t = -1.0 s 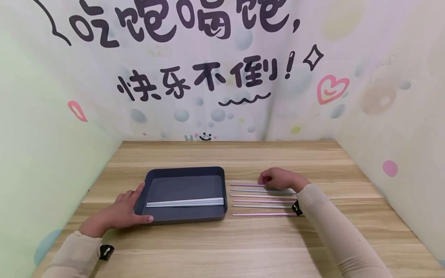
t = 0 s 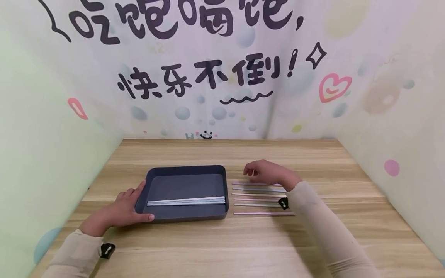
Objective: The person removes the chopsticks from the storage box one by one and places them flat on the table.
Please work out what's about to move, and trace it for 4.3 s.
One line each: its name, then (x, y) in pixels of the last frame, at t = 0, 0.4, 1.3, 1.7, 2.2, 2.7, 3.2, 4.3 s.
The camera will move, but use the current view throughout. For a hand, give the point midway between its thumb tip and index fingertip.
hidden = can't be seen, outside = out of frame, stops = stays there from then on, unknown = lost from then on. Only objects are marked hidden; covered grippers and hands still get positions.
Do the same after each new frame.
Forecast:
right hand: (246, 178) (224, 174) (188, 180) (181, 193) (182, 199) stops

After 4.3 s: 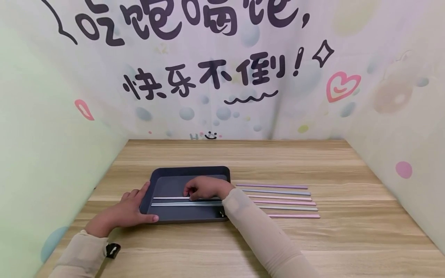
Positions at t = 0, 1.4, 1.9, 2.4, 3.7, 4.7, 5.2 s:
pale pink chopstick: (191, 198) (189, 194) (188, 188) (195, 176) (272, 178) stops
right hand: (188, 197) (187, 194) (186, 186) (194, 176) (267, 178) (267, 181) (267, 182)

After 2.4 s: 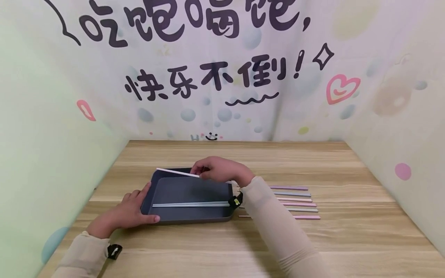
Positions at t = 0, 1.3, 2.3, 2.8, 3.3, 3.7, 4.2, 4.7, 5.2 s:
pale pink chopstick: (197, 176) (273, 179) (273, 181) stops
right hand: (196, 176) (268, 179) (267, 182) (268, 183) (268, 182) (255, 178) (220, 181) (191, 186) (182, 195)

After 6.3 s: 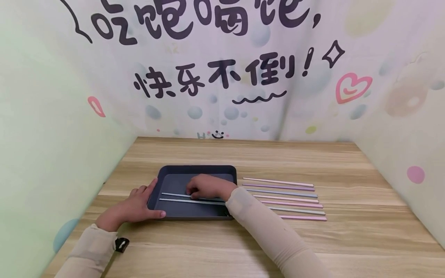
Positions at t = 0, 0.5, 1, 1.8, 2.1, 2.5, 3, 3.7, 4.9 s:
light blue chopstick: (199, 198) (199, 196) (198, 195) (194, 187) (195, 182) (205, 174) (230, 170) (266, 166) (280, 176)
right hand: (189, 196) (189, 196) (190, 195) (187, 188) (187, 183) (198, 175) (220, 170) (258, 167) (272, 176)

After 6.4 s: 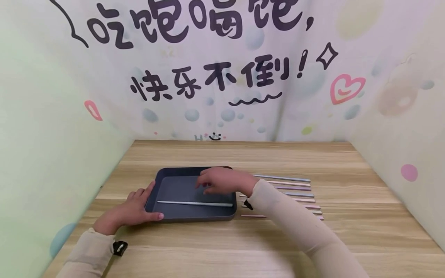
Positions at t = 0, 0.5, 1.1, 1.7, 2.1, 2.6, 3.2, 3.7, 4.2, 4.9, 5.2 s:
pale green chopstick: (195, 203) (195, 203) (195, 203) (193, 202) (193, 198) (190, 191) (208, 180) (241, 175) (264, 175) (272, 173) (273, 172)
right hand: (200, 191) (188, 195) (180, 203) (180, 202) (179, 199) (179, 191) (198, 179) (228, 173) (251, 172) (258, 171) (261, 171)

